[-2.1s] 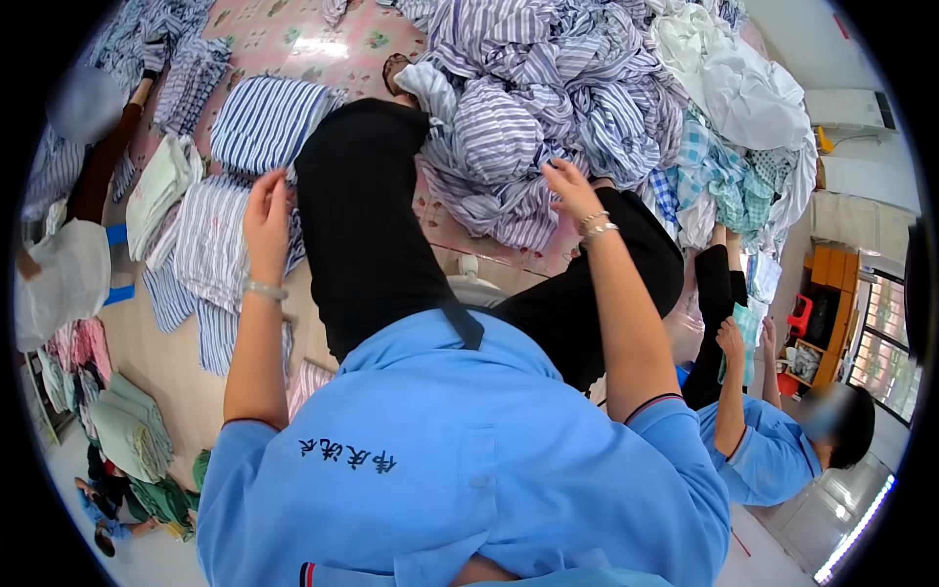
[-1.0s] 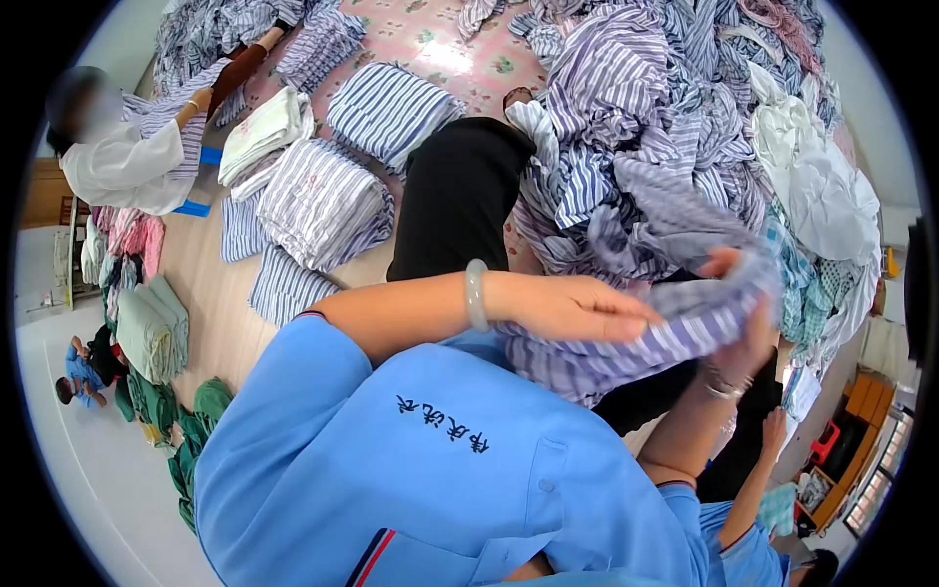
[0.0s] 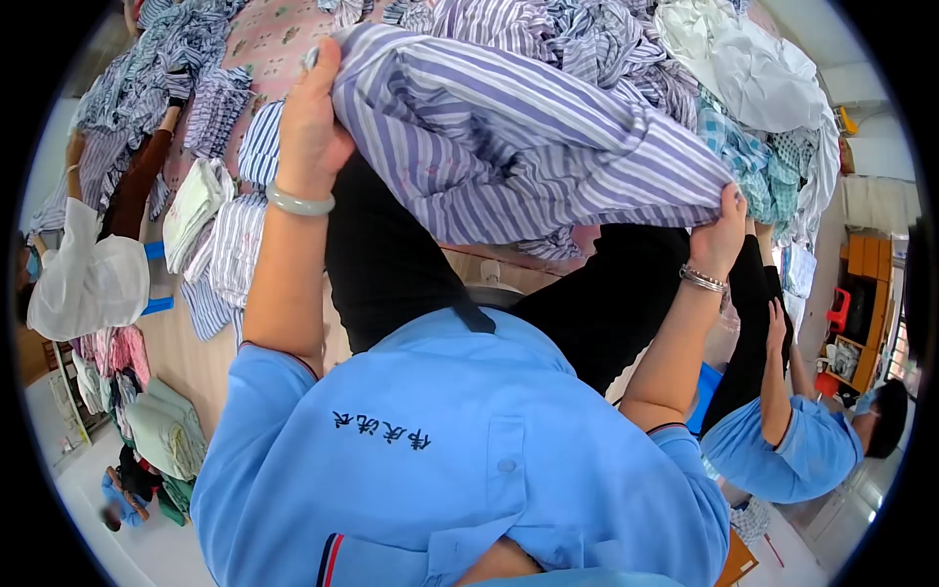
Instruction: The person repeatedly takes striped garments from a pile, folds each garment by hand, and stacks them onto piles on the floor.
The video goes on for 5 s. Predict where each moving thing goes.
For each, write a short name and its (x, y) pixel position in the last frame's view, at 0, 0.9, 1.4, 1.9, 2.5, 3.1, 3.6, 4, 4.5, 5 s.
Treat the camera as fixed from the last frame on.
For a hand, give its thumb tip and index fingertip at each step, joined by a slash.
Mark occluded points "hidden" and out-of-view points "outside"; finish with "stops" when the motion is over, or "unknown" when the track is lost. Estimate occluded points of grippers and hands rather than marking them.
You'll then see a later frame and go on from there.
purple and white striped shirt: (514, 147) (503, 157) (547, 215) (488, 206) (471, 226) (400, 240) (393, 226) (381, 223) (436, 162) (448, 148)
left hand: (330, 45)/(367, 37) (384, 57)/(430, 62) (456, 104)/(490, 116) (415, 148)/(456, 167) (425, 150)/(455, 129) (262, 264)/(274, 220) (233, 186)/(246, 181) (234, 171)/(250, 161) (289, 48)/(341, 40) (351, 23)/(407, 23)
right hand: (731, 183)/(730, 176) (566, 205)/(557, 189) (655, 344)/(643, 324) (547, 171)/(549, 142) (522, 202)/(521, 187) (505, 184)/(515, 163) (593, 229)/(594, 186) (448, 237)/(447, 214) (567, 146)/(561, 138) (539, 219)/(534, 207)

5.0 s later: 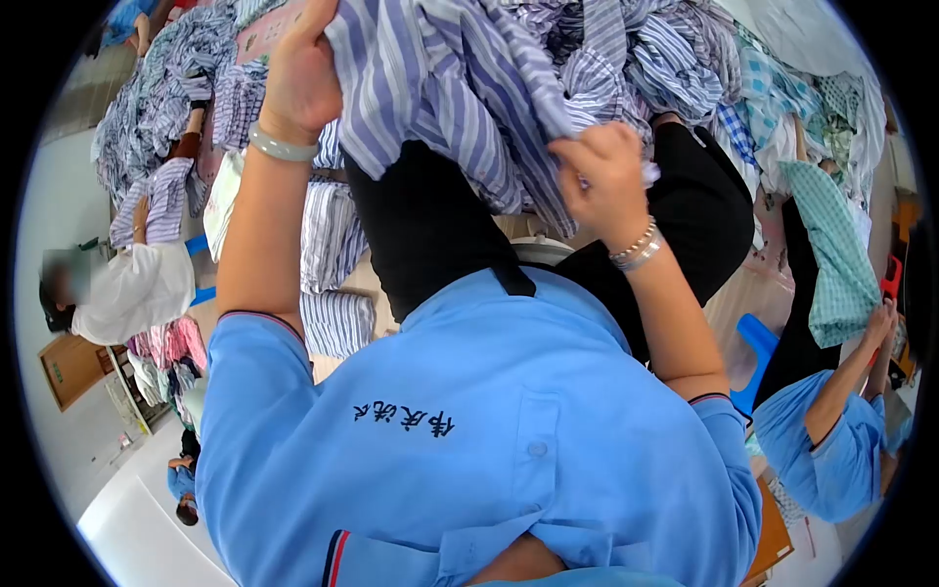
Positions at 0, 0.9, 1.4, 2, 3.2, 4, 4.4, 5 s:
purple and white striped shirt: (455, 95) (426, 121) (410, 119) (417, 121) (559, 90) outside (568, 178) (600, 167)
left hand: outside (264, 32)/(374, 6) (231, 47)/(315, 13) (207, 5)/outside (481, 49)/(509, 49) (174, 48)/(196, 16) (355, 201)/(367, 183) (301, 131)/(315, 119)
right hand: (571, 163)/(562, 150) (529, 194)/(523, 176) (525, 161)/(536, 146) (586, 232)/(597, 229) (749, 147)/(752, 128) (803, 136)/(813, 96) (709, 254)/(701, 246) (754, 191)/(747, 183)

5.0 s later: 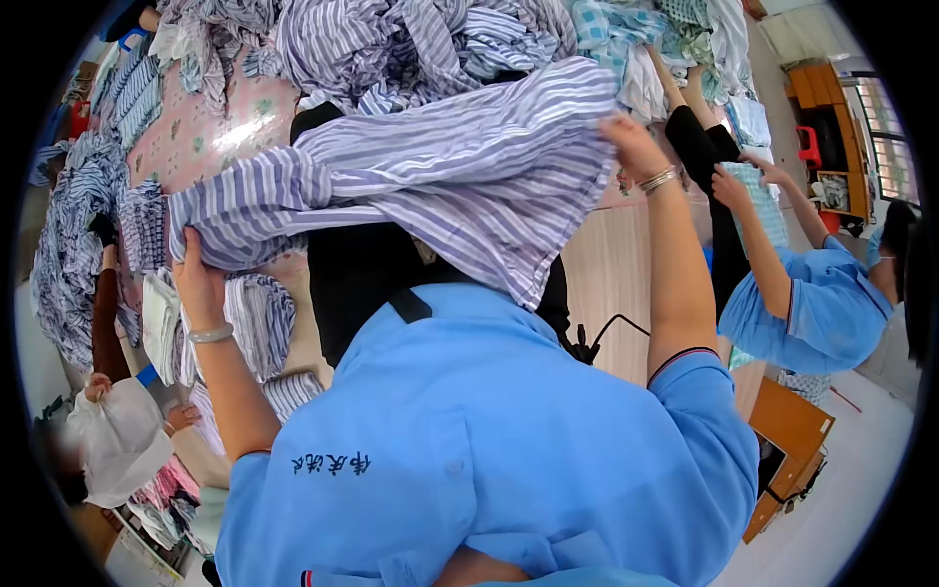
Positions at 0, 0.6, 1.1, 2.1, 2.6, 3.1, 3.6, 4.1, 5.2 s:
purple and white striped shirt: (433, 169) (424, 189) (394, 165) (435, 164) (410, 198) (417, 199) (416, 198) (417, 198) (384, 150)
left hand: (188, 234)/(197, 221) (181, 222)/(192, 207) (168, 248)/(179, 222) (120, 256)/(134, 224) (144, 252)/(158, 225) (145, 252)/(160, 222) (149, 257)/(150, 231) (123, 267)/(135, 235) (206, 270)/(208, 253)
right hand: (600, 123)/(592, 120) (614, 122)/(611, 125) (578, 31)/(572, 40) (648, 137)/(641, 131) (598, 172)/(594, 170) (567, 225)/(561, 213) (589, 216)/(586, 203) (600, 231)/(597, 212) (631, 174)/(623, 168)

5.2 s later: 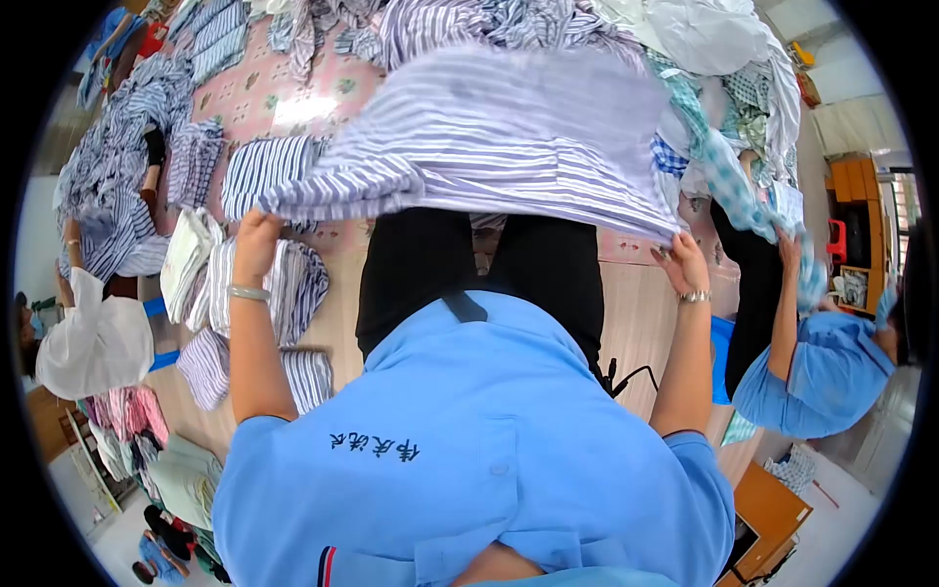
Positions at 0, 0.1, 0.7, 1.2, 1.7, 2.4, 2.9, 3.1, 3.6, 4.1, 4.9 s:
purple and white striped shirt: (484, 154) (472, 168) (450, 213) (468, 199) (443, 205) (494, 209) (587, 209) (595, 213) (564, 182) (506, 226) (250, 155)
left hand: (273, 211)/(280, 196) (264, 241)/(270, 223) (274, 153)/(296, 150) (311, 183)/(340, 166) (271, 201)/(308, 178) (406, 196)/(411, 181) (585, 205)/(593, 191) (570, 162)/(558, 115) (505, 112)/(502, 104) (527, 168)/(509, 161) (221, 168)/(230, 171)
right hand: (682, 232)/(676, 225) (688, 252)/(683, 245) (609, 219)/(604, 204) (399, 223)/(396, 190) (388, 243)/(385, 215) (458, 199)/(464, 165) (640, 219)/(621, 215) (643, 234)/(632, 230) (635, 209)/(632, 187) (566, 192)/(553, 162) (518, 121)/(521, 117)

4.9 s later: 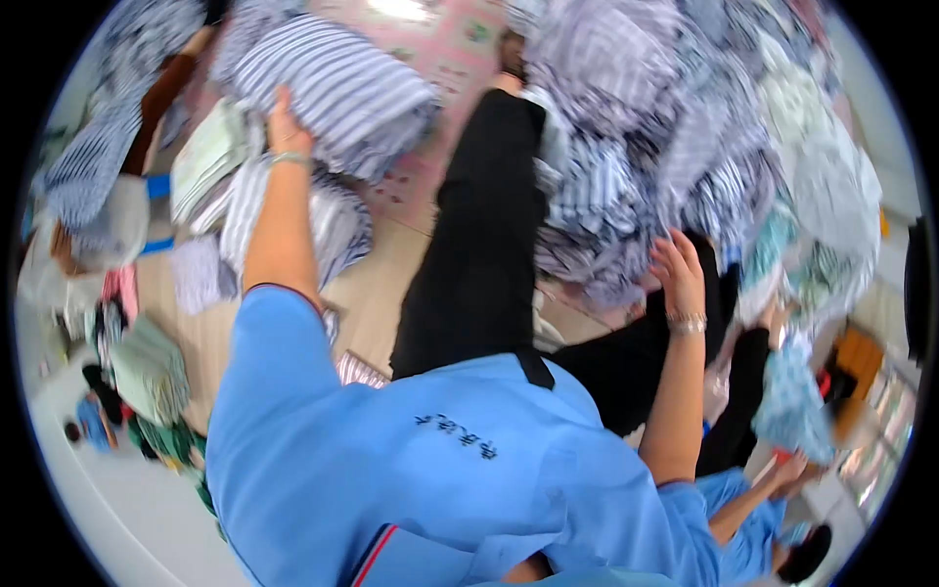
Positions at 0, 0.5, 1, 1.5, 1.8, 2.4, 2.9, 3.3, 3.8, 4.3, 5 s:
purple and white striped shirt: (335, 81) (361, 125) stops
blue and white striped shirt: (593, 183) (601, 180) (623, 371) (715, 463) (730, 427) (655, 326) (679, 330) (685, 330) (723, 375) (617, 299) (632, 324)
left hand: (291, 87)/(301, 89) (428, 129)/(429, 114) (673, 315)/(658, 318) (609, 513)/(626, 500) (691, 416)/(710, 374) (606, 324)/(610, 306) (698, 258)/(704, 282) (715, 283)/(726, 291) (774, 375)/(807, 380) (531, 280)/(627, 284) (396, 163)/(487, 145)
right hand: (672, 245)/(671, 231) (615, 188)/(619, 196) (706, 403)/(663, 381) (803, 382)/(801, 360) (748, 435)/(771, 402) (530, 391)/(546, 374) (700, 333)/(703, 322) (693, 329)/(716, 335) (763, 361)/(770, 337) (613, 319)/(632, 287) (736, 336)/(738, 333)

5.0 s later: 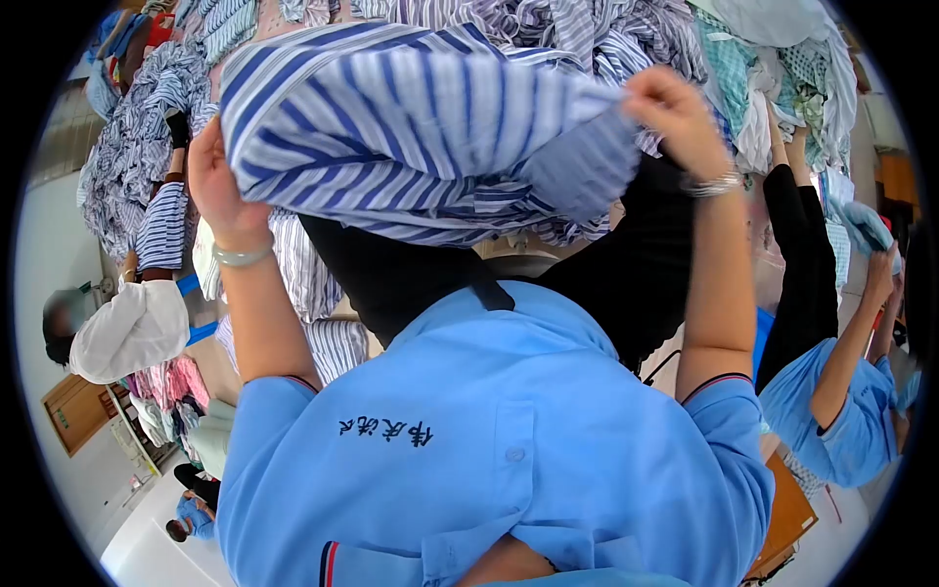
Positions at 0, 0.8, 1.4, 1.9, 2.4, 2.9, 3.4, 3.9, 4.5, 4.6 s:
blue and white striped shirt: (433, 135) (486, 116) (494, 121) (553, 132) (558, 151) (503, 135) (505, 133) (581, 172) (480, 180) (468, 177)
left hand: (210, 132)/(235, 100) (328, 0)/(355, 5) (382, 21)/(425, 30) (613, 137)/(632, 122) (480, 77)/(527, 79) (306, 80)/(359, 55) (310, 76)/(340, 56) (362, 107)/(391, 107) (291, 164)/(296, 154) (287, 168)/(291, 154)
right hand: (629, 103)/(638, 103) (660, 140)/(649, 129) (514, 166)/(500, 150) (512, 115)/(494, 96) (548, 85)/(492, 114) (689, 153)/(683, 110) (704, 182)/(708, 140) (772, 225)/(779, 218) (664, 184)/(648, 173) (625, 164)/(608, 156)

